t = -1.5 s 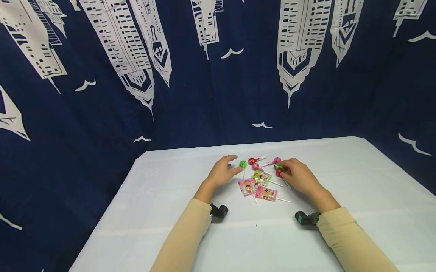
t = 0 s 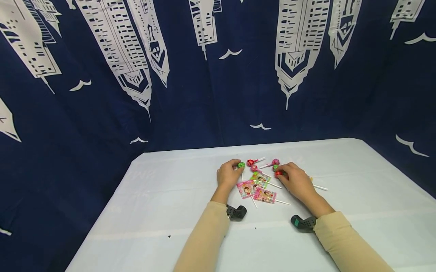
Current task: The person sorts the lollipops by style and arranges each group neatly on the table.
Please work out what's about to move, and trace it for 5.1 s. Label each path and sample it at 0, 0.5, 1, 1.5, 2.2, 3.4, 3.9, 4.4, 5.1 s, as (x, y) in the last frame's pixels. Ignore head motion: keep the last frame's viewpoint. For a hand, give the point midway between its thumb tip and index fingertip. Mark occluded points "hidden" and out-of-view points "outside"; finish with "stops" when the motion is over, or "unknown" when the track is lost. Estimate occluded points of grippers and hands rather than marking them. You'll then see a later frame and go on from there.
green round lollipop: (241, 166) (241, 167) (241, 166) (237, 165) (217, 158) (189, 169) (185, 169) stops
left hand: (247, 163) (247, 165) (246, 163) (242, 162) (222, 156) (192, 165) (187, 167) stops

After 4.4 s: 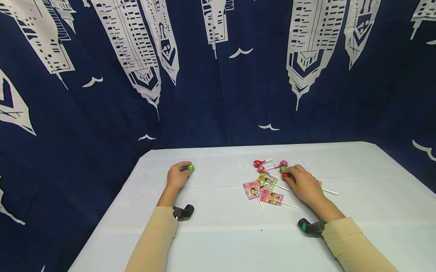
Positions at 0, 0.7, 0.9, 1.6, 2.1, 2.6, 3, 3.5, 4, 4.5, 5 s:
red round lollipop: (285, 177) (285, 177) (285, 177) (262, 164) (240, 162) (217, 166) (206, 170) (200, 170) stops
right hand: (290, 176) (289, 176) (288, 176) (265, 163) (243, 160) (221, 164) (210, 167) (204, 168) stops

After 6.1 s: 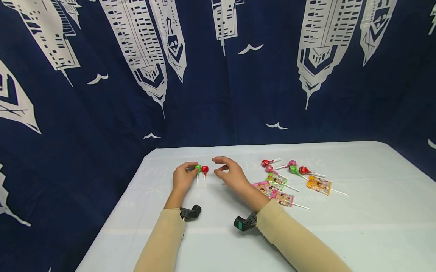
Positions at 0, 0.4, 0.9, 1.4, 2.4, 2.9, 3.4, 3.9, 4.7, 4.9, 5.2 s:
pink round lollipop: (270, 169) (270, 169) (270, 169) (270, 169) (270, 169) (269, 169) (269, 169) (270, 168) (268, 161) stops
right hand: (218, 165) (227, 167) (242, 158) (261, 151) (272, 165) (271, 167) (272, 168) (272, 167) (272, 160) stops

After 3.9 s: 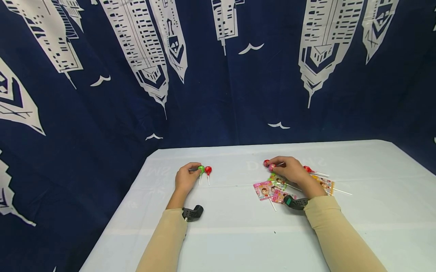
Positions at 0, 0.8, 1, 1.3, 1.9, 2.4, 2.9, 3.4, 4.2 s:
pink round lollipop: (272, 168) (270, 161) (270, 161) (268, 161) (260, 163) (253, 166) (242, 168) (229, 168) (216, 170)
right hand: (274, 166) (274, 160) (273, 159) (272, 159) (265, 161) (256, 165) (244, 167) (232, 167) (221, 167)

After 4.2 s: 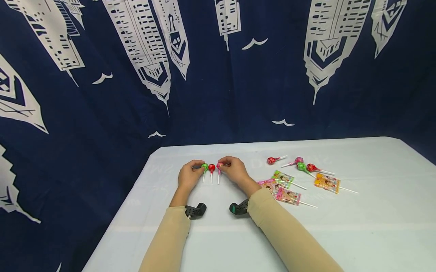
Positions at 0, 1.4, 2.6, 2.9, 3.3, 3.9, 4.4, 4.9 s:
right hand: (224, 165) (223, 165) (223, 165) (224, 164) (225, 162) (239, 155) (258, 151) (273, 153)

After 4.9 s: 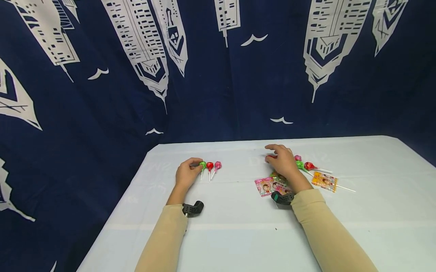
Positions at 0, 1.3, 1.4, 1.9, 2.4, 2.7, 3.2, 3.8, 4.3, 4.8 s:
red round lollipop: hidden (269, 159) (269, 159) (268, 159) (266, 157) (262, 152) (257, 151) (249, 156) (241, 159) (235, 164)
right hand: (271, 152) (273, 158) (273, 158) (272, 159) (270, 156) (265, 151) (261, 148) (251, 153) (245, 157) (239, 162)

